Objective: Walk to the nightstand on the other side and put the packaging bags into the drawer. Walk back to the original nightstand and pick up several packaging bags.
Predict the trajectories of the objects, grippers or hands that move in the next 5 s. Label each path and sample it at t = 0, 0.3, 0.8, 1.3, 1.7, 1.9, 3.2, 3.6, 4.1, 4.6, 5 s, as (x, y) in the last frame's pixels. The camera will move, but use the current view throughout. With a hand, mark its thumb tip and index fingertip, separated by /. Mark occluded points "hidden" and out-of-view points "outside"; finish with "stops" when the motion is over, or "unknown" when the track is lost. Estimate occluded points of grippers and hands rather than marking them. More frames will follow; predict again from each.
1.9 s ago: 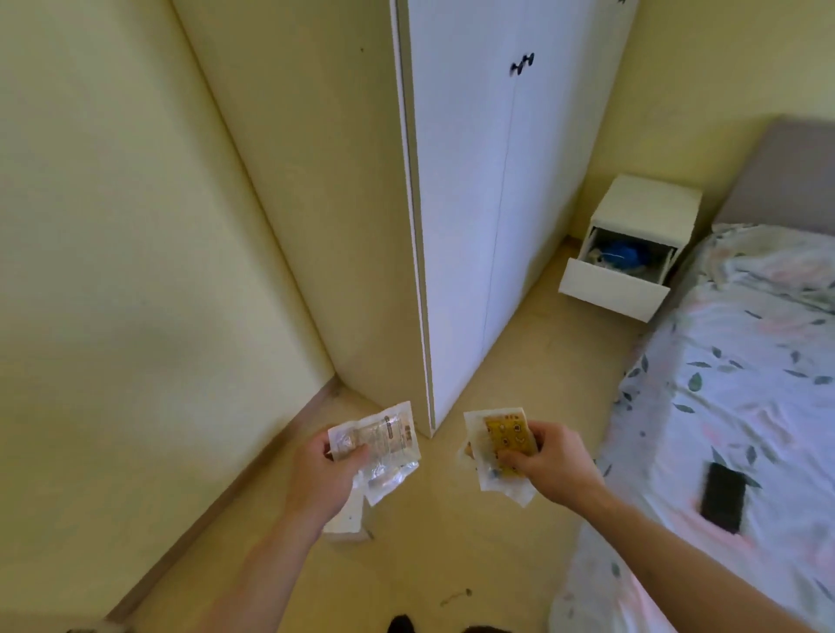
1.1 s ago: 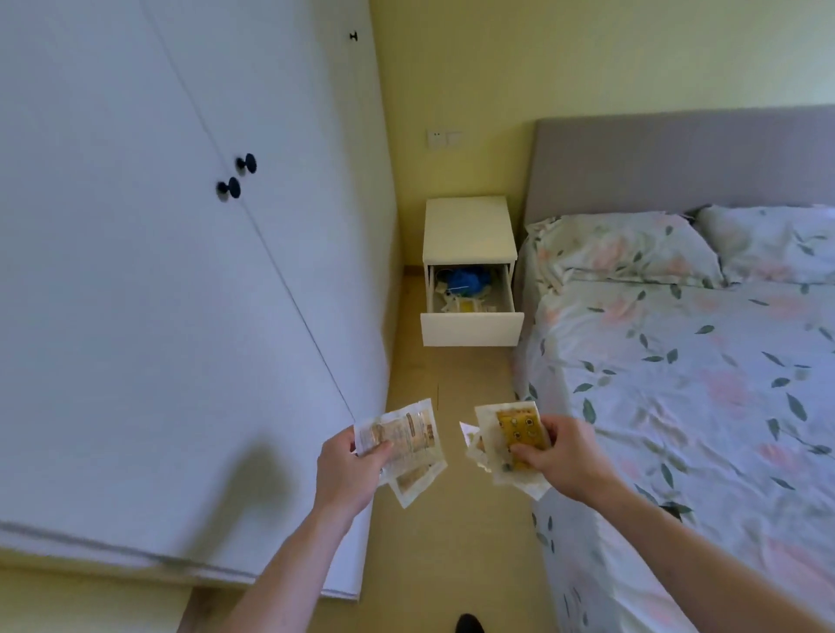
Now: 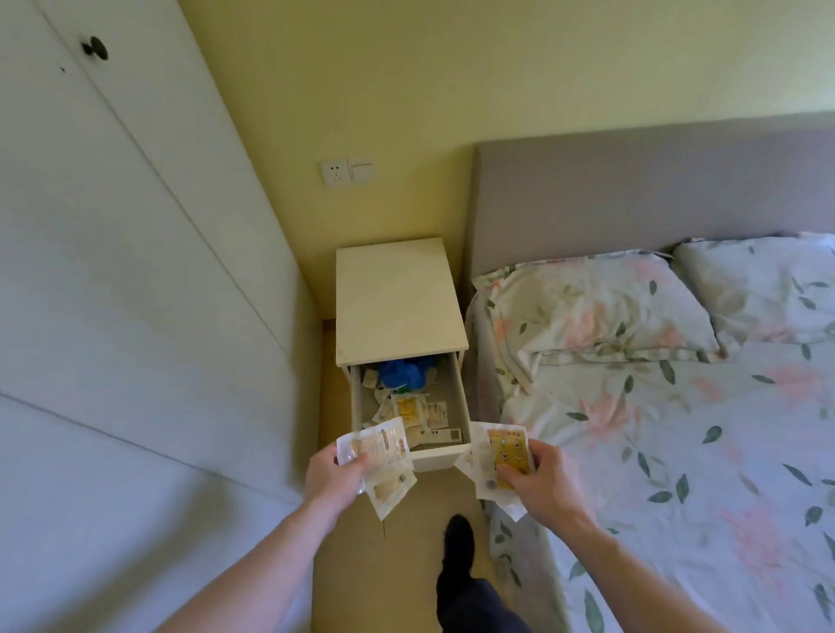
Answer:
bunch of white printed packaging bags: (381, 461) (402, 412) (397, 413) (384, 403) (384, 403) (384, 403) (384, 403) hidden hidden hidden hidden
bunch of yellow and white packaging bags: (500, 461) (498, 420) (498, 416) (478, 418) (441, 398) (457, 412) (431, 417) (431, 417) hidden hidden hidden
left hand: (367, 452)/(365, 443) (393, 388)/(391, 385) (391, 378)/(391, 379) (372, 378)/(371, 383) (352, 370)/(359, 369) (353, 367)/(358, 369) (360, 368)/(367, 368) (417, 377)/(426, 373) (565, 425)/(579, 424) outside outside
right hand: (496, 464)/(498, 454) (496, 398)/(498, 391) (488, 382)/(487, 374) (460, 377)/(460, 371) (427, 360)/(426, 356) (438, 374)/(439, 370) (432, 392)/(457, 379) (491, 399)/(514, 379) (611, 518)/(666, 518) outside unknown

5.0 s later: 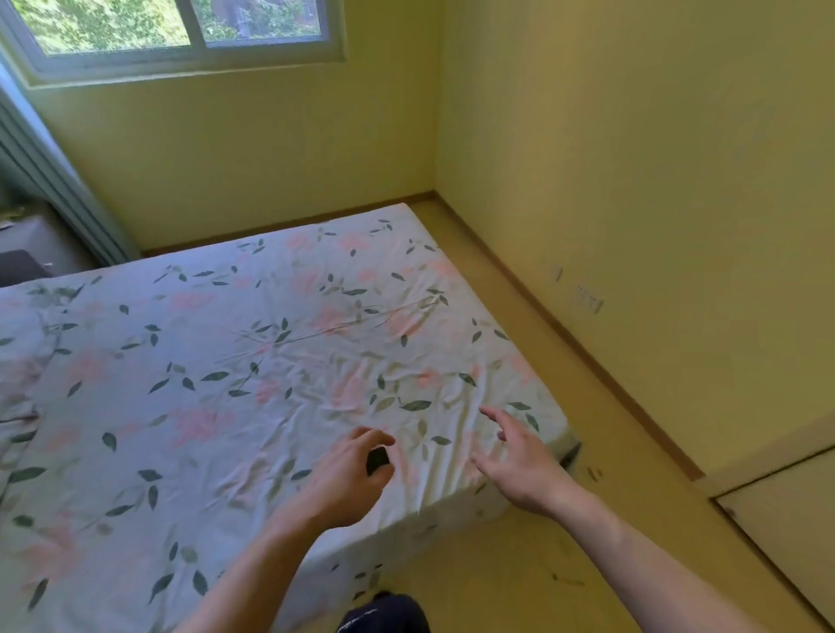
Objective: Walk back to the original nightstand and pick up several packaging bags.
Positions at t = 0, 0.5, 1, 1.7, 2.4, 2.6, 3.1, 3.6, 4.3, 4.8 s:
left hand: (392, 459)/(397, 438) (526, 317)/(525, 309) (631, 254)/(624, 248) (575, 202)/(564, 197) (498, 123)/(491, 121) (474, 112)/(467, 110) (411, 107)/(402, 105) (377, 66)/(371, 64) (304, 74)/(297, 71) (231, 70)/(221, 67)
right hand: (471, 450)/(479, 405) (598, 322)/(601, 295) (686, 257)/(682, 239) (617, 175)/(604, 161) (522, 117)/(514, 109) (501, 105)/(493, 99) (433, 81)/(422, 74) (393, 61)/(385, 57) (302, 51)/(289, 48) (237, 59)/(223, 57)

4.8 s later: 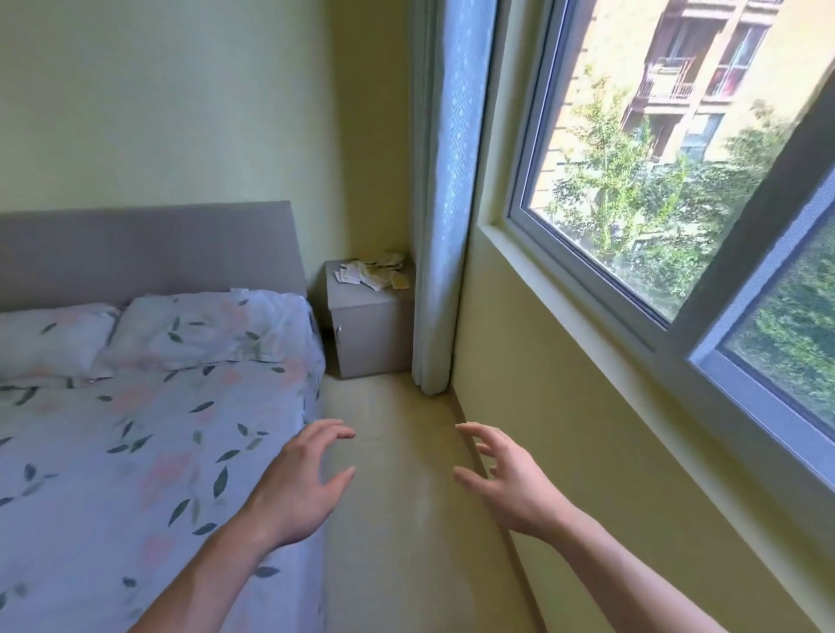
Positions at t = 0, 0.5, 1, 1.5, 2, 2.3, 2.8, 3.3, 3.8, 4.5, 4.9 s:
bunch of glossy yellow packaging bags: hidden hidden hidden (368, 272) (368, 272) (368, 272) (368, 272) (368, 272) (372, 272) (361, 265) (349, 272)
bunch of yellow dotted packaging bags: (399, 281) (399, 281) (399, 281) (399, 281) (399, 281) (399, 280) (402, 303) (387, 296) (396, 296) (393, 305) (381, 309)
left hand: (352, 465)/(356, 434) (359, 317)/(359, 303) (316, 268)/(314, 260) (334, 229)/(335, 224) (349, 228)/(348, 227) (356, 243)/(357, 243) (360, 262)/(362, 262) (362, 263)/(358, 259) (368, 261)/(358, 259) (353, 257)/(350, 256) (340, 263)/(339, 260)
right hand: (454, 468)/(456, 426) (431, 312)/(431, 295) (375, 261)/(373, 252) (378, 236)/(379, 232) (387, 240)/(388, 239) (388, 252)/(396, 253) (383, 277)/(396, 280) (381, 273)/(384, 272) (390, 271)/(391, 271) (393, 276)/(391, 277) (384, 277)/(385, 278)

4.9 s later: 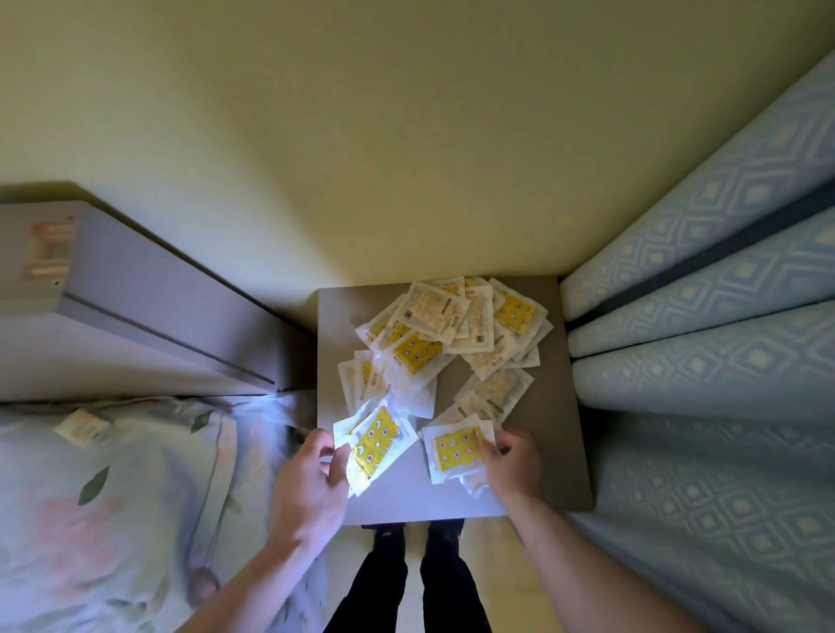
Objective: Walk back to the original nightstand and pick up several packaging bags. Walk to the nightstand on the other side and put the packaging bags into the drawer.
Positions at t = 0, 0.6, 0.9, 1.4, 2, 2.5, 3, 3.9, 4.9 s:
bunch of glossy yellow packaging bags: (374, 442) (356, 449) (353, 452) (333, 468) (277, 627) outside hidden hidden hidden
bunch of yellow dotted packaging bags: (458, 449) (471, 443) (473, 432) (473, 410) (460, 444) outside outside hidden hidden
left hand: (343, 447)/(336, 464) (317, 452)/(305, 470) (313, 457)/(302, 475) (294, 478)/(286, 494) outside outside unknown
right hand: (481, 442)/(485, 455) (487, 445)/(489, 458) (488, 431)/(487, 434) (487, 419)/(483, 423) (481, 500)/(480, 514) outside unknown

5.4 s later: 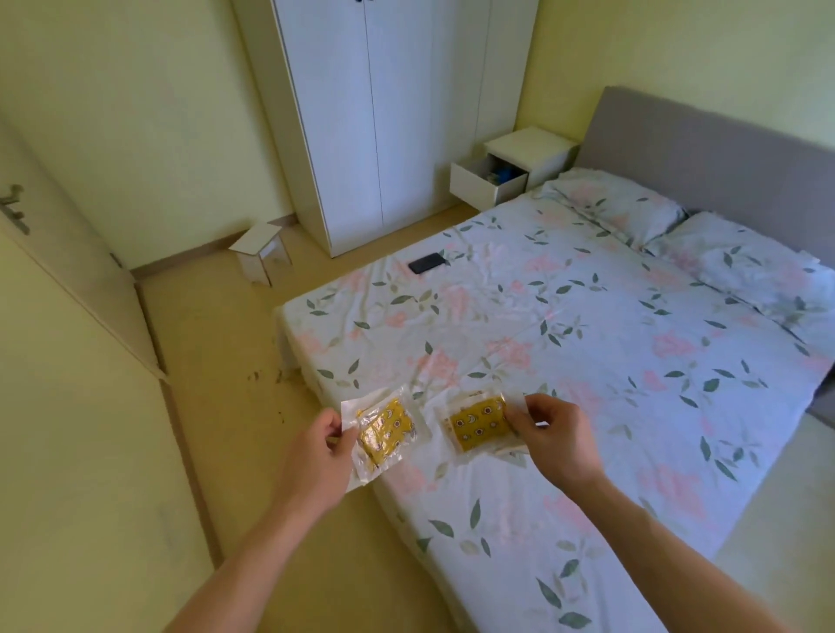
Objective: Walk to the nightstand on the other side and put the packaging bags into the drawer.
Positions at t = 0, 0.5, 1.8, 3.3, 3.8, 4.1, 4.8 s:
bunch of glossy yellow packaging bags: (382, 432) (316, 281) (223, 110) (384, 84) (430, 82) (450, 87) (468, 94)
bunch of yellow dotted packaging bags: (479, 423) (390, 295) (271, 123) (412, 88) (457, 86) (480, 97) (499, 111)
left hand: (353, 428)/(347, 448) (296, 280)/(289, 292) (215, 109)/(204, 109) (378, 81)/(374, 82) (426, 81)/(422, 80) (446, 85)/(443, 85) (462, 92)/(461, 91)
right hand: (510, 407)/(511, 420) (413, 287)/(410, 294) (282, 118)/(280, 122) (421, 91)/(416, 89) (464, 90)/(460, 90) (487, 100)/(484, 100) (505, 113)/(503, 113)

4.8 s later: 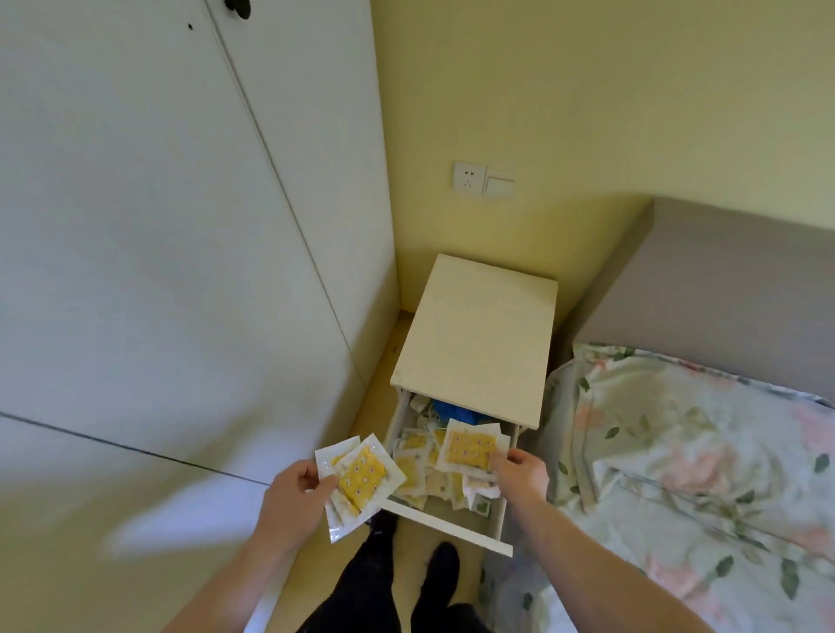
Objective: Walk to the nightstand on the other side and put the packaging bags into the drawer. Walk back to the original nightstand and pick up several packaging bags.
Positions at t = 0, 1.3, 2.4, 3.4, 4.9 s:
bunch of glossy yellow packaging bags: (360, 479) (384, 404) (412, 440) hidden hidden
bunch of yellow dotted packaging bags: (471, 450) (485, 468) (466, 457) hidden hidden
left hand: (334, 481)/(327, 487) (368, 394)/(363, 395) (409, 437)/(408, 428) (573, 586)/(594, 578) unknown
right hand: (495, 455)/(490, 461) (493, 466)/(490, 479) (514, 527)/(516, 533) outside unknown

